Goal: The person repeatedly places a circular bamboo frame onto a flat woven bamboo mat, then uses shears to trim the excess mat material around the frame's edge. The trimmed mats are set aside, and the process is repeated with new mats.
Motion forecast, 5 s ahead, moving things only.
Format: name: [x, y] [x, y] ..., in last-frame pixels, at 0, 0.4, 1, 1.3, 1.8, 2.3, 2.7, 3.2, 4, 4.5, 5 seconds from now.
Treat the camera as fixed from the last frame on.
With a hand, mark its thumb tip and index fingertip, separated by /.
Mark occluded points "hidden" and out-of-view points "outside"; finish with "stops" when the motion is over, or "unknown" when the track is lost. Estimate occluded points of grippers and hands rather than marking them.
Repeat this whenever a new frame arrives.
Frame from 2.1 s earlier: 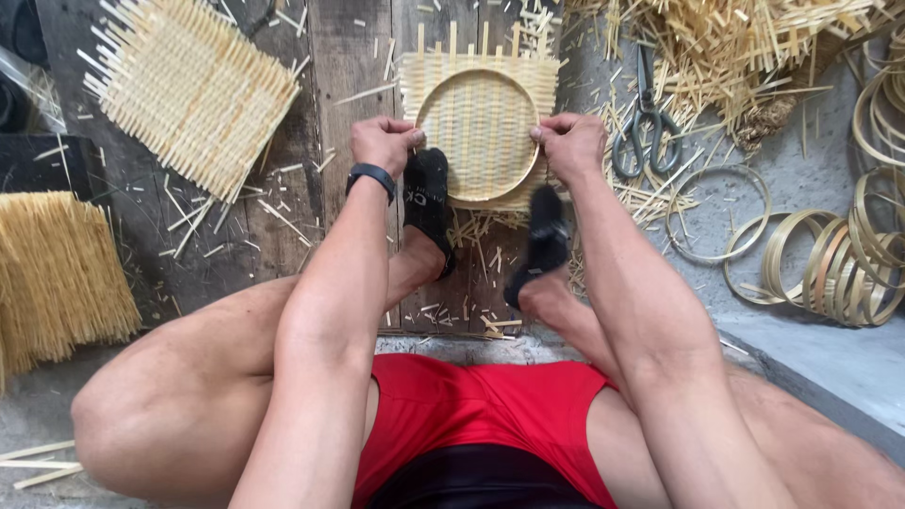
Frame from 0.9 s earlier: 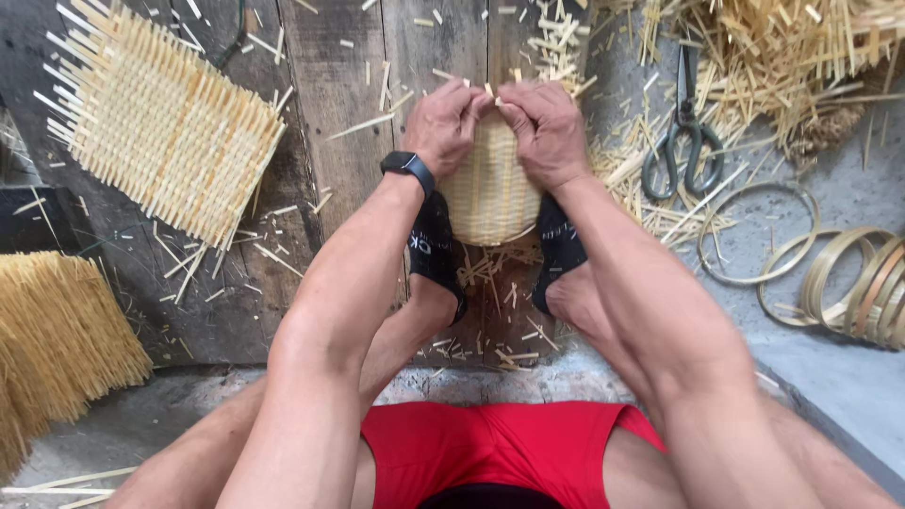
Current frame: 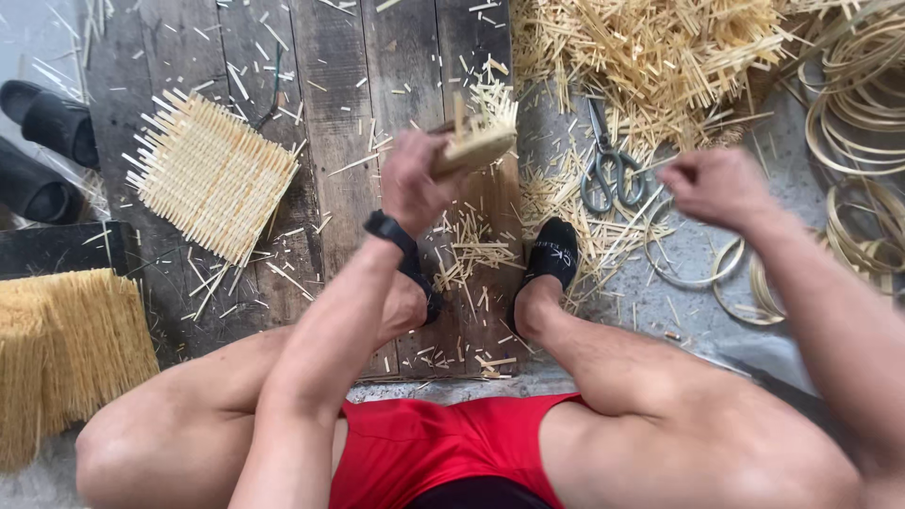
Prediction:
woven bamboo mat: [475, 144] [455, 166] [456, 174] [462, 176] [467, 180] [472, 182] [466, 178] [476, 182] [479, 195] [480, 200] [481, 203]
bamboo ring frame: [475, 148] [466, 184] [464, 182] [473, 185] [482, 188] [479, 194] [476, 196] [479, 199] [480, 200] [483, 203] [484, 207]
round wooden mold: [474, 158] [465, 183] [465, 178] [473, 182] [481, 186] [480, 192] [478, 198] [482, 198] [482, 201] [485, 206] [487, 210]
large metal shears: [608, 156] [603, 158] [592, 229] [562, 205] [559, 185] [556, 180] [552, 181] [558, 179] [555, 180] [549, 175] [548, 180]
left hand: [460, 171]/[449, 149] [487, 240]/[491, 209] [498, 190]/[446, 142] [510, 198]/[451, 152] [512, 207]/[466, 150] [502, 227]/[482, 156] [497, 229]/[488, 155] [501, 228]/[495, 165] [511, 231]/[490, 163] [496, 244]/[513, 184] [514, 237]/[489, 175]
right hand: [663, 178]/[666, 180] [592, 201]/[623, 181] [579, 248]/[608, 241] [555, 228]/[589, 210] [571, 205]/[600, 191] [579, 187]/[595, 185] [576, 185]/[589, 187] [576, 186]/[592, 181] [574, 188]/[595, 179] [565, 195]/[589, 180] [569, 199]/[590, 180]

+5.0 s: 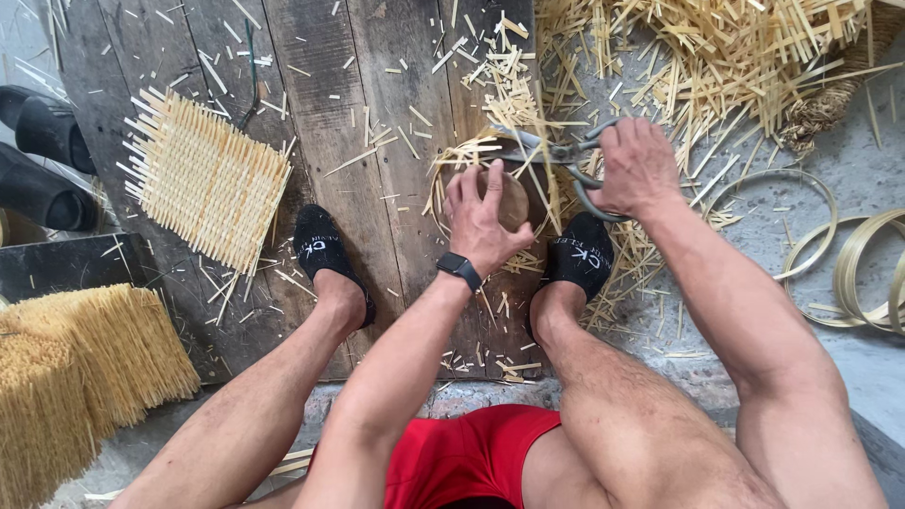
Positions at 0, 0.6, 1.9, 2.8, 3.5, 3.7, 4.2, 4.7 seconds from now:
woven bamboo mat: [488, 189] [485, 188] [493, 205] [494, 211] [494, 187] [491, 182] [513, 168] [446, 213]
bamboo ring frame: [491, 194] [485, 192] [493, 205] [494, 211] [494, 187] [491, 182] [513, 168] [446, 213]
round wooden mold: [495, 197] [488, 195] [495, 208] [493, 214] [494, 185] [491, 180] [530, 189] [570, 221]
large metal shears: [568, 156] [575, 154] [673, 127] stops
left hand: [527, 227]/[495, 158] [509, 230]/[495, 160] [487, 171]/[457, 145] [441, 186]/[437, 193] [471, 225]/[474, 222] [466, 219]/[469, 217] [505, 184]/[494, 149] [409, 230]/[411, 230]
right hand: [595, 173]/[622, 149] [602, 162]/[618, 155] [648, 171]/[686, 143] [540, 212]/[555, 200] [536, 207]/[535, 218] [535, 202]/[531, 212] [501, 209]/[534, 168] [590, 247]/[572, 220]

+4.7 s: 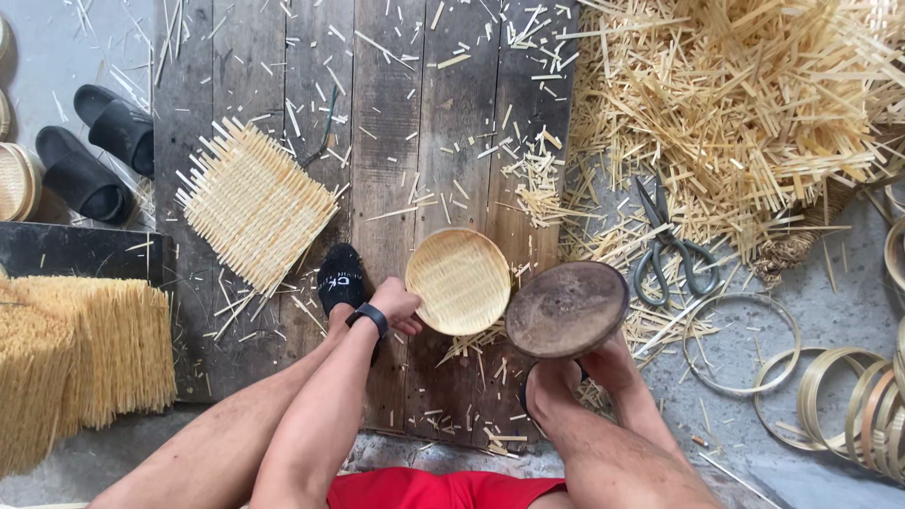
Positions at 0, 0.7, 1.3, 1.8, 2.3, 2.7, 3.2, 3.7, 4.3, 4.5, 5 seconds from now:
woven bamboo mat: [458, 281] outside outside outside hidden hidden hidden hidden hidden hidden hidden
bamboo ring frame: [458, 281] outside outside outside hidden hidden hidden hidden hidden hidden hidden
round wooden mold: [567, 310] [504, 254] [498, 246] hidden hidden hidden hidden hidden hidden hidden hidden
woven bamboo mat: [259, 206] [259, 206] [249, 187] [472, 249] [490, 253] stops
bamboo ring frame: [741, 345] [741, 345] [741, 345] [741, 345] [741, 345] [750, 357] [744, 287] [579, 300] [526, 305] [529, 440] [538, 443]
left hand: [419, 290]/[420, 290] [466, 225]/[466, 219] [296, 237]/[284, 223] [477, 301]/[488, 286] [434, 257]/[427, 250] [391, 248]/[367, 229] [529, 251]/[544, 265] [480, 242]/[528, 224] [500, 272]/[529, 245] [504, 280]/[540, 257] [506, 226]/[508, 300]
right hand: [584, 336]/[570, 310] [542, 271]/[532, 262] [554, 288]/[545, 286] [553, 272]/[547, 257] [540, 271]/[546, 260] [671, 357]/[689, 353] [716, 350]/[709, 336] [559, 338]/[564, 323] [533, 308]/[564, 251] [515, 320]/[529, 290] [532, 313]/[535, 316]

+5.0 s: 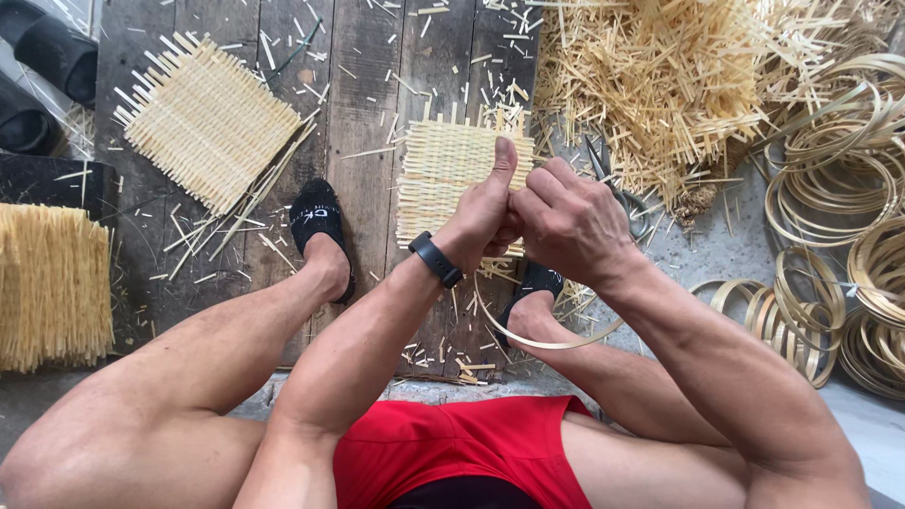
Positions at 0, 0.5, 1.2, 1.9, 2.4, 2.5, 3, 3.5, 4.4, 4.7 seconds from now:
woven bamboo mat: [462, 184] [462, 184] [462, 184] [462, 184] [462, 184] [462, 184] [462, 184] [462, 184] [484, 180] [484, 183]
bamboo ring frame: [549, 276] [525, 125] [501, 201] [475, 143] [468, 187] [466, 191] [466, 195] [466, 196] [475, 185] [473, 189]
left hand: [499, 140]/[496, 210] [417, 118]/[438, 126] [442, 123]/[434, 148] [372, 111]/[385, 142] [412, 177]/[408, 169] [410, 188]/[407, 177] [408, 193]/[401, 186] [411, 198]/[404, 189] [463, 162]/[465, 154] [461, 162]/[463, 157]
right hand: [523, 210]/[527, 209] [621, 123]/[587, 137] [576, 148]/[574, 187] [571, 159]/[543, 193] [517, 189]/[523, 183] [512, 195]/[518, 188] [511, 197]/[514, 191] [514, 193]/[516, 188] [433, 246]/[437, 199] [437, 248]/[438, 205]

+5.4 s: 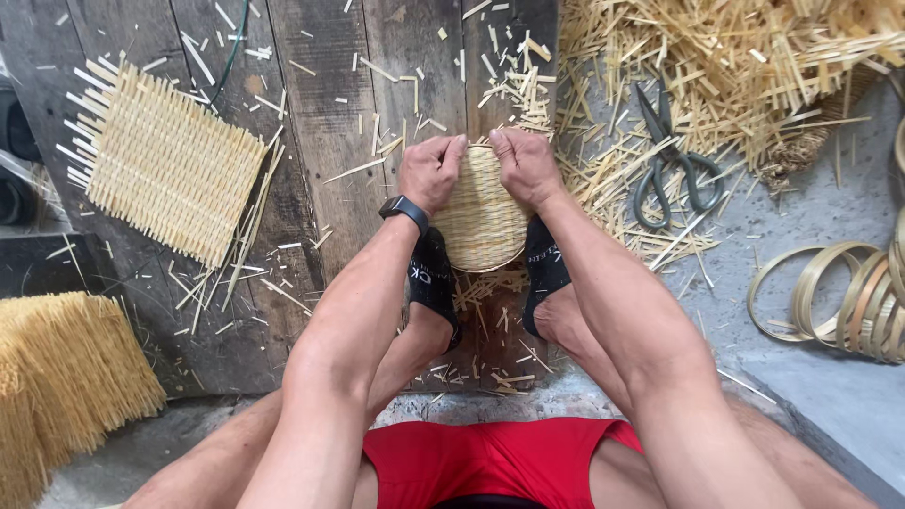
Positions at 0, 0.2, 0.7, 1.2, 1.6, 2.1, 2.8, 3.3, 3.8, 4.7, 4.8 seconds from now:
round wooden mold: hidden hidden [475, 180] [486, 197] [493, 193] [506, 198] [506, 203] [494, 198] [499, 209] [492, 211] [490, 212]
large metal shears: [667, 157] [667, 157] [667, 157] [655, 165] [635, 235] [603, 210] [599, 189] [600, 176] [578, 180] [570, 173] [576, 177]
woven bamboo mat: [481, 206] [481, 205] [488, 190] [494, 195] [503, 190] [511, 199] [510, 196] [495, 197] [495, 204] stops
bamboo ring frame: [481, 208] [480, 202] [476, 190] [486, 202] [492, 196] [506, 201] [505, 206] [494, 201] [498, 210] [492, 211] [490, 212]
left hand: [462, 138]/[461, 143] [484, 167]/[466, 135] [478, 238]/[495, 219] [516, 224]/[488, 157] [526, 216]/[483, 151] [538, 223]/[504, 162] [529, 238]/[506, 163] [526, 238]/[524, 167] [534, 241]/[521, 174] [514, 251]/[526, 189] [506, 256]/[527, 197]
right hand: [494, 134]/[502, 155] [579, 94]/[543, 106] [682, 194]/[690, 188] [639, 207]/[661, 182] [611, 245]/[636, 234] [604, 221]/[629, 210] [606, 199]/[633, 184] [601, 195]/[639, 182] [593, 198]/[619, 180] [589, 188]/[616, 175] [596, 186]/[618, 182]

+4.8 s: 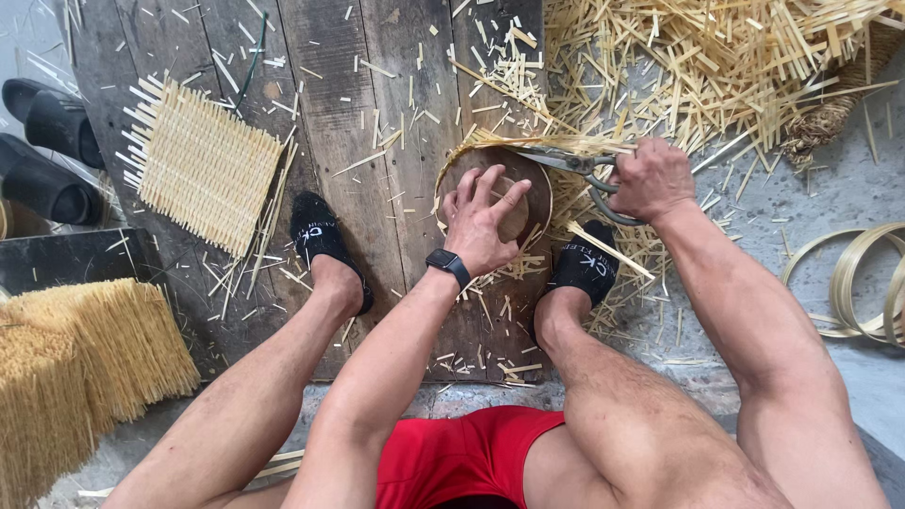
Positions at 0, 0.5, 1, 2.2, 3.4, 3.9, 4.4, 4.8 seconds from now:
round wooden mold: [493, 202] [496, 197] [503, 202] [505, 207] [504, 222] [503, 191] [517, 188] [520, 200]
large metal shears: [583, 165] [584, 164] [580, 161] [669, 134] stops
woven bamboo mat: [493, 194] [495, 194] [503, 199] [504, 204] [504, 220] [504, 190] [511, 165] [479, 180]
bamboo ring frame: [493, 202] [495, 197] [503, 200] [504, 204] [504, 220] [504, 190] [511, 171] [479, 180]
left hand: [510, 246]/[527, 184] [521, 239]/[526, 175] [509, 251]/[538, 203] [500, 170]/[482, 136] [459, 204]/[452, 201] [473, 227]/[476, 224] [478, 223]/[472, 195] [445, 154]/[453, 152]
right hand: [606, 175]/[630, 170] [606, 176]/[630, 155] [598, 180]/[631, 157] [635, 175]/[665, 146] [550, 214]/[554, 211] [551, 212]/[546, 213] [539, 202]/[560, 175] [529, 221]/[545, 169]

